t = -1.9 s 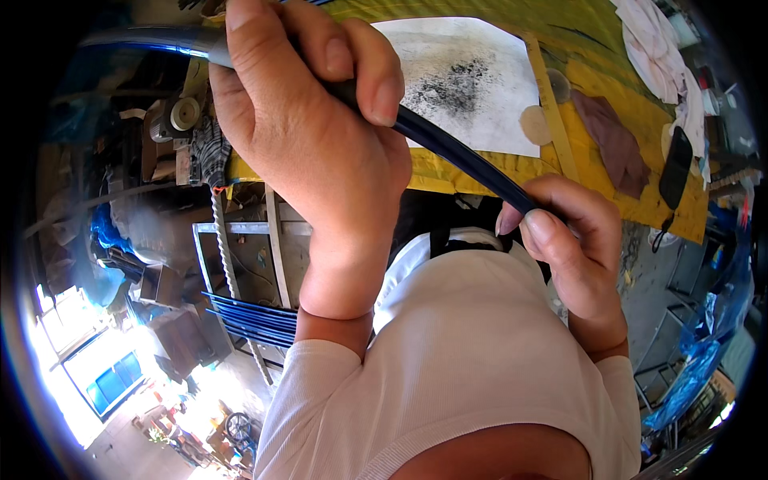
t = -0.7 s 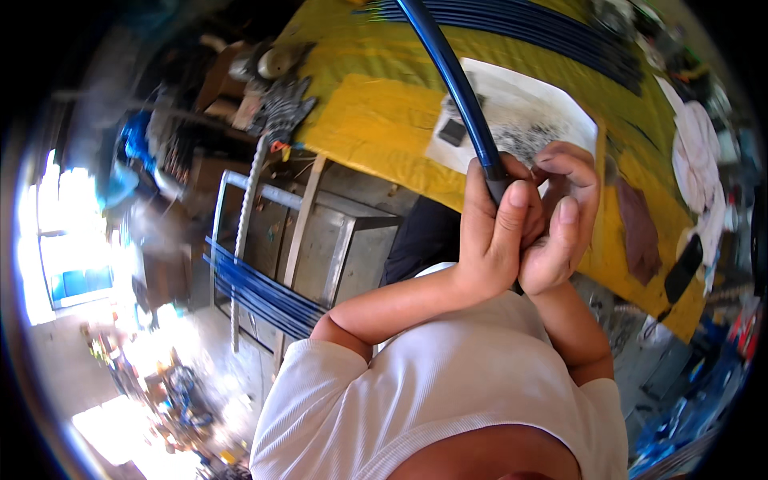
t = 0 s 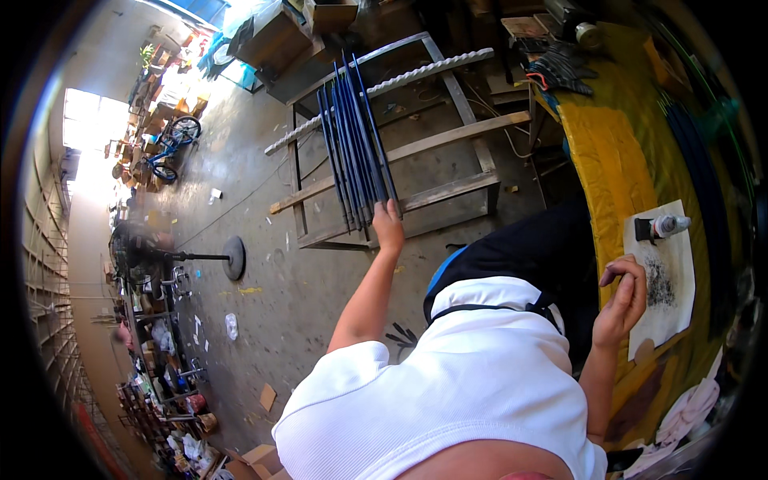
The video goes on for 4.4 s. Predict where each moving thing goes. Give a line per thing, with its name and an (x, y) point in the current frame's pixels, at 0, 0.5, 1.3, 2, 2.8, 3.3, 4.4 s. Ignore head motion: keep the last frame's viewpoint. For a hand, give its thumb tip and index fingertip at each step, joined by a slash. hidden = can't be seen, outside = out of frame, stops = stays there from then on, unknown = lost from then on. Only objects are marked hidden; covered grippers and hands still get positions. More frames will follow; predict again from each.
wide dark blue tube with grey end: hidden hidden (704, 225) (699, 239) (725, 176) (634, 17) (638, 98)
tapered blue tube with grey end: hidden hidden hidden hidden (678, 352) (664, 347) (710, 201)
left hand: (391, 200)/(389, 207) (385, 199)/(374, 192) (478, 170)/(480, 167) (527, 141)/(525, 139) (752, 213)/(754, 216) (658, 17)/(656, 25) (748, 229)/(748, 235)
right hand: (628, 277)/(614, 268) (626, 273)/(612, 269) (698, 351)/(706, 349) (695, 352)/(690, 360) (665, 369)/(658, 354) outside (660, 378)/(645, 363)

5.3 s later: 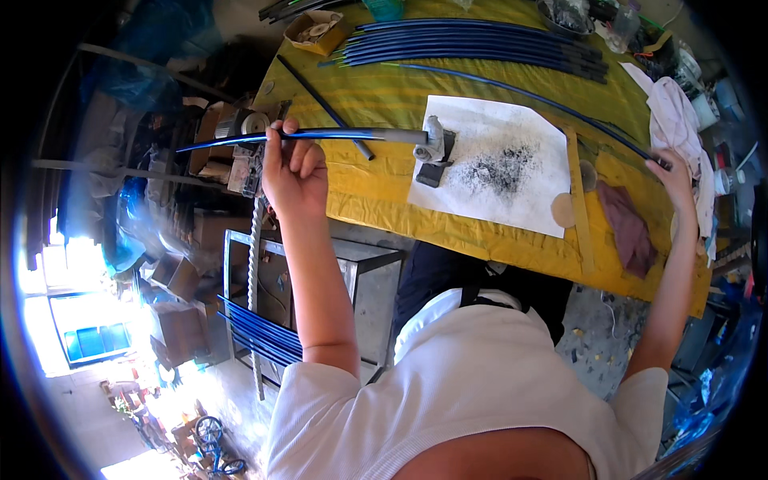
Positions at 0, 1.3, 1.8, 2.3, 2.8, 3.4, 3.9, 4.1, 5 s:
tapered blue tube with grey end: (306, 133) (379, 147) (387, 132) (394, 139) stops
thin dark blue rod: (538, 97) (521, 89) stops
yellow-backed sandpaper strip: (578, 198) (578, 198) (578, 198) (578, 198) (578, 198) (589, 214) (514, 208) (502, 213) (490, 221)
left hand: (265, 131)/(276, 127) (342, 135)/(352, 139) (324, 121)/(331, 124) (337, 125)/(347, 125) (319, 182)/(321, 178) (564, 251)/(560, 186) (531, 192)/(541, 202) (518, 176)/(531, 192) (503, 169)/(514, 190)
right hand: (650, 162)/(652, 151) (483, 181)/(482, 165) (510, 137)/(509, 122) (614, 215)/(614, 210) (575, 155)/(597, 137) (611, 213)/(628, 156) (541, 173)/(547, 157) (525, 164)/(525, 145) (500, 165)/(501, 148)

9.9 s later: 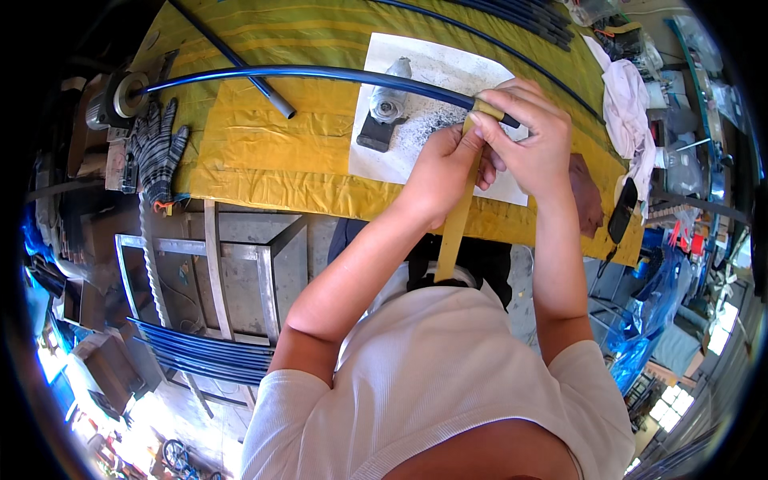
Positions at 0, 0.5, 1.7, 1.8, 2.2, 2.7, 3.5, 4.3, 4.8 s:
yellow-backed sandpaper strip: (461, 199) (463, 201) (459, 201) (458, 202) (459, 199) (484, 208) (493, 201) (469, 205) (467, 205)
left hand: (481, 124)/(496, 151) (483, 126)/(498, 153) (485, 121)/(499, 152) (482, 120)/(496, 150) (478, 121)/(494, 150) (508, 135)/(520, 162) (520, 139)/(532, 162) (491, 134)/(501, 157) (488, 133)/(499, 157)

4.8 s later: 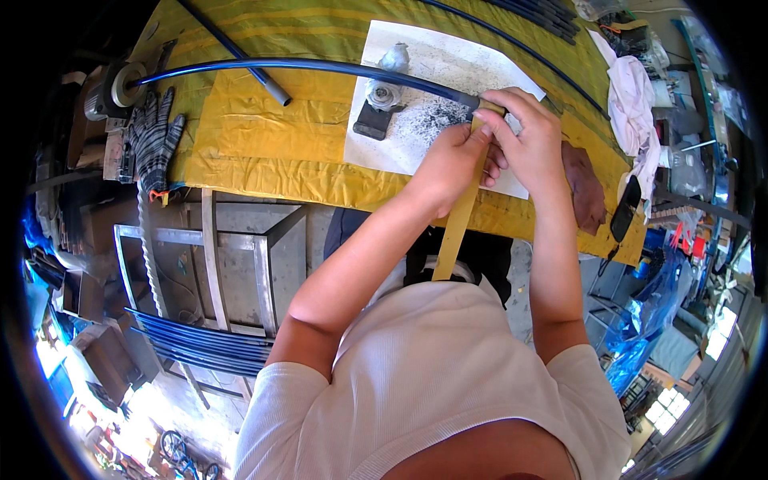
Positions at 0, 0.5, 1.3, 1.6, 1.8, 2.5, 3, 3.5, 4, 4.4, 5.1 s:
left hand: (489, 123)/(500, 148) (481, 121)/(491, 146) (472, 115)/(484, 142) (475, 117)/(487, 143) (481, 119)/(492, 146) (500, 126)/(508, 150) (474, 114)/(487, 140) (473, 111)/(483, 136) (498, 125)/(509, 149) (476, 116)/(488, 141) (476, 116)/(486, 140)
right hand: (483, 112)/(490, 95) (473, 114)/(482, 97) (466, 109)/(474, 90) (469, 111)/(478, 91) (477, 113)/(486, 93) (495, 120)/(505, 101) (470, 107)/(480, 87) (468, 106)/(478, 89) (495, 118)/(506, 101) (476, 111)/(484, 94) (474, 110)/(482, 91)

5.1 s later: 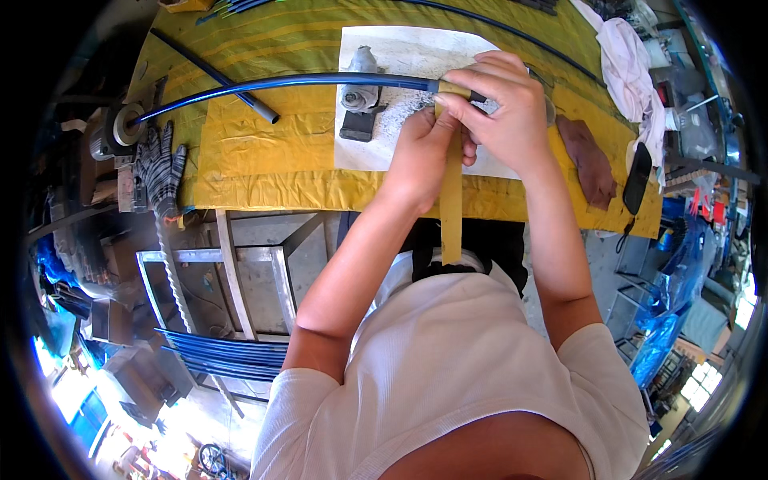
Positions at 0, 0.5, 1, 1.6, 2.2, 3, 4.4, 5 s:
tapered blue tube with grey end: (306, 78) (306, 78) (306, 78) (306, 78) (306, 78) (306, 78) (306, 78) (388, 86)
yellow-backed sandpaper strip: (451, 178) (473, 182) (446, 176) (465, 181) (518, 182) (523, 160) stops
maroon cloth: (588, 162) (588, 162) (588, 162) (588, 162) (588, 162) (579, 143) (610, 144) (627, 120)
left hand: (454, 103)/(469, 125) (484, 110)/(498, 133) (450, 99)/(465, 122) (470, 106)/(483, 125) (521, 110)/(535, 122) (532, 183)/(544, 119) (228, 111)/(245, 98) (298, 49)/(329, 62)
right hand: (449, 97)/(454, 78) (477, 105)/(485, 84) (442, 94)/(446, 74) (465, 101)/(468, 81) (525, 99)/(522, 76) (573, 148)/(588, 127) (639, 139)/(641, 116) (627, 172)/(646, 110)

